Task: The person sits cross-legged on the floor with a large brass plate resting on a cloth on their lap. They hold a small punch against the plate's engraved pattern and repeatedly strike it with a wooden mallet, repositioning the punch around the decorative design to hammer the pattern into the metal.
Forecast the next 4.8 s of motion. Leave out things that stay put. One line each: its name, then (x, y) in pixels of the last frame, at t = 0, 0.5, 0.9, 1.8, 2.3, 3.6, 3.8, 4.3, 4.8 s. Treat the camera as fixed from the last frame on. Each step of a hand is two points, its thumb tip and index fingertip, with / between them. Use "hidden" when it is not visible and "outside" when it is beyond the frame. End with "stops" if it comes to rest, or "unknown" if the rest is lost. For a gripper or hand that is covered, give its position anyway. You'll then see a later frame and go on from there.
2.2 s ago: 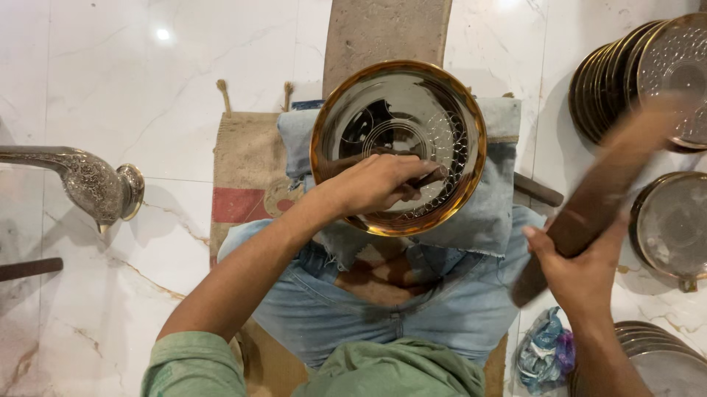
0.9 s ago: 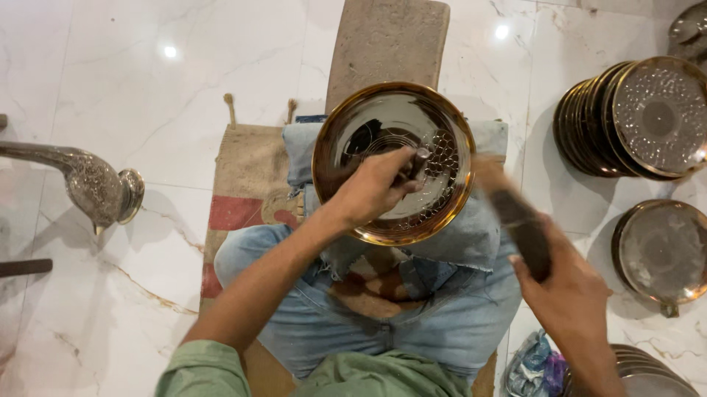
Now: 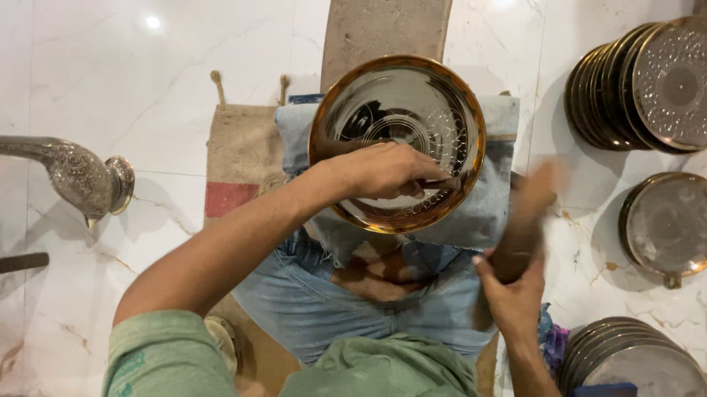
wooden mallet stick: (517, 243) outside hidden hidden hidden outside hidden hidden hidden
small metal punch: (441, 183) (428, 261) outside hidden hidden hidden hidden outside hidden
left hand: (420, 199)/(450, 178) (437, 292)/(450, 247) outside unknown
right hand: (478, 262)/(529, 222) outside/(683, 242) unknown

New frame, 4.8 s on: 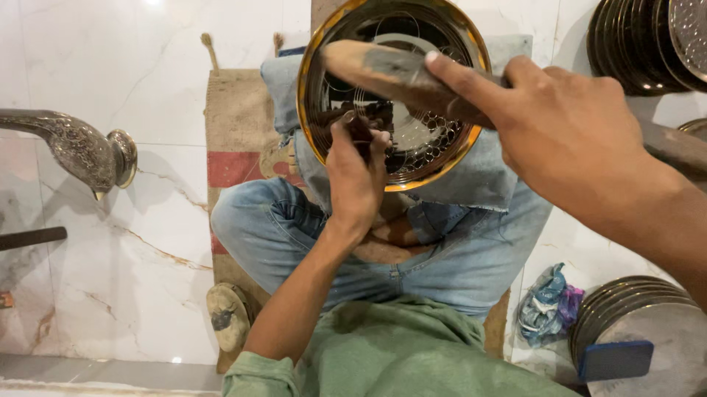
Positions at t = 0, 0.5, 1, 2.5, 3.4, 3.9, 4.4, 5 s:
wooden mallet stick: (519, 110) (545, 82) (556, 129) (559, 208) (483, 111) (477, 112) (434, 84) (568, 115)
small metal punch: (358, 129) (373, 124) (400, 123) (425, 148) (347, 134) (341, 156) (357, 148) (395, 119)
left hand: (382, 134)/(364, 124) (393, 128)/(378, 117) (411, 142)/(416, 112) (399, 161)/(434, 141) (362, 145)/(351, 130) (364, 148)/(340, 141) (382, 144)/(363, 141) (408, 135)/(403, 108)
right hand: (510, 119)/(439, 68) (508, 90)/(428, 15) (531, 141)/(524, 53) (482, 220)/(548, 198) (480, 137)/(401, 81) (476, 123)/(393, 83) (436, 129)/(384, 3) (550, 129)/(503, 85)

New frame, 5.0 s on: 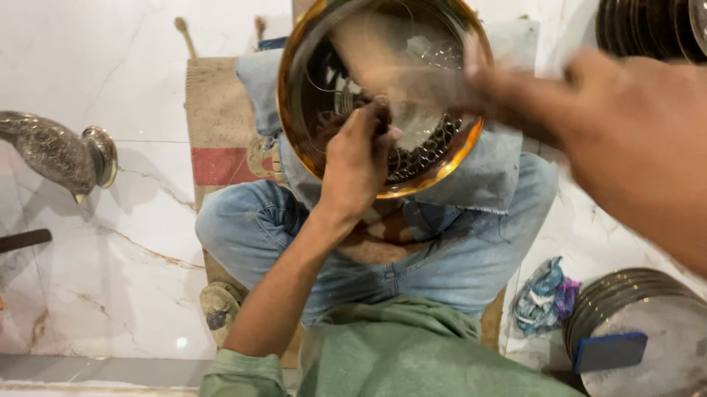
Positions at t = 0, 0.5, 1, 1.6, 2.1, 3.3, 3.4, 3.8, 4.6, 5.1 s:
wooden mallet stick: (563, 110) (563, 136) (574, 181) (521, 181) (659, 185) (548, 184) (583, 188) (534, 209) (543, 107) (577, 160)
small metal punch: (380, 115) (421, 124) (438, 151) (318, 107) (419, 107) (444, 132) (455, 140) (448, 124) (378, 117) (377, 124)
left hand: (395, 131)/(388, 102) (419, 147)/(423, 115) (407, 166)/(443, 144) (353, 114)/(334, 90) (429, 136)/(429, 84) (430, 156)/(463, 119) (430, 160)/(466, 131) (425, 152)/(465, 115) (392, 137)/(385, 102) (392, 140)/(381, 109)
right hand: (545, 125)/(494, 77) (537, 169)/(590, 87) (517, 207)/(595, 170) (469, 210)/(541, 168) (559, 186)/(704, 165) (535, 193)/(601, 131) (513, 213)/(572, 167) (491, 224)/(563, 190) (532, 139)/(513, 53) (535, 155)/(516, 67)

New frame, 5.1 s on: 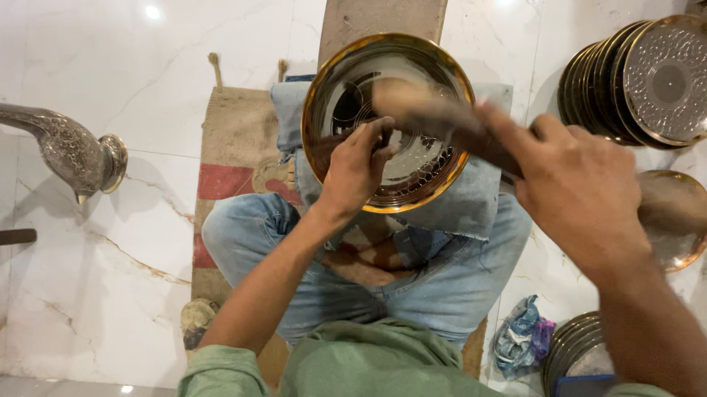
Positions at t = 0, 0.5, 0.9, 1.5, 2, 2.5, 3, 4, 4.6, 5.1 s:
wooden mallet stick: (536, 160) (515, 203) (501, 215) (502, 179) (494, 138) (516, 143) (498, 193) (504, 148) (471, 134) (493, 134)
small metal punch: (383, 135) (428, 161) (425, 139) (408, 138) (354, 145) (365, 146) (412, 151) (393, 133) (342, 152) (376, 139)
left hand: (394, 149)/(388, 122) (412, 177)/(435, 156) (409, 158)/(436, 129) (396, 156)/(416, 128) (372, 150)/(355, 131) (379, 152)/(368, 128) (404, 166)/(419, 143) (383, 151)/(398, 125) (363, 158)/(351, 145) (386, 156)/(378, 137)
right hand: (506, 160)/(491, 89) (482, 224)/(515, 183) (471, 234)/(522, 199) (480, 190)/(526, 141) (457, 135)/(405, 76) (488, 160)/(455, 92) (489, 204)/(524, 159) (484, 170)/(513, 113) (457, 142)/(380, 94) (485, 151)/(452, 82)

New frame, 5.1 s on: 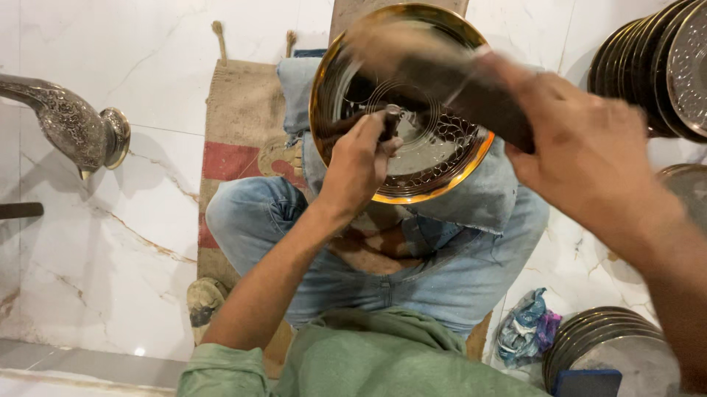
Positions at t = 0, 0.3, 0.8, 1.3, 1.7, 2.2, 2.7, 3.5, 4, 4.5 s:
wooden mallet stick: (525, 124) (525, 167) (601, 206) (517, 123) (493, 109) (481, 144) (545, 127) (550, 160) (488, 242) (578, 99)
small metal punch: (389, 122) (422, 134) (399, 115) (394, 117) (365, 123) (353, 185) (357, 162) (431, 143) (426, 171) (379, 121)
left hand: (399, 142)/(391, 121) (414, 154)/(426, 124) (402, 138)/(407, 96) (383, 139)/(397, 104) (376, 140)/(367, 114) (367, 169)/(356, 145) (375, 153)/(363, 147) (421, 163)/(436, 140) (410, 173)/(447, 165) (380, 140)/(378, 110)
right hand: (512, 142)/(482, 62) (512, 179)/(545, 122) (529, 206)/(615, 188) (498, 153)/(526, 81) (504, 136)/(457, 70) (435, 162)/(344, 130) (475, 137)/(380, 96) (514, 188)/(556, 132) (469, 249)/(521, 224) (501, 140)/(585, 75)

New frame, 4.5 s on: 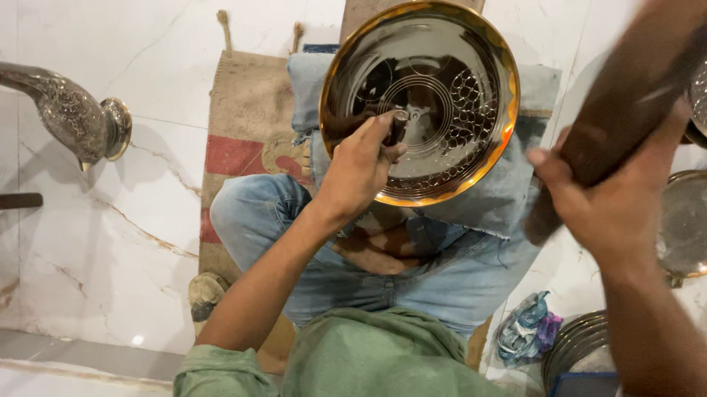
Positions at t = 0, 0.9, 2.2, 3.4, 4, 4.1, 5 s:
wooden mallet stick: (613, 116) (568, 186) (551, 242) (584, 134) (511, 248) (543, 261) (538, 211)
small metal punch: (397, 127) (362, 163) (453, 168) (409, 134) (458, 181) (458, 191) (456, 157)
left hand: (397, 146)/(396, 115) (378, 157)/(364, 150) (435, 178)/(466, 158) (417, 148)/(414, 123) (437, 192)/(465, 179) (430, 195)/(453, 186) (440, 167)/(468, 146)
right hand: (526, 153)/(622, 91) (533, 179)/(456, 114) (509, 259)/(529, 240) (552, 153)/(513, 76) (490, 259)/(531, 235) (490, 255)/(522, 254) (510, 229)/(554, 188)

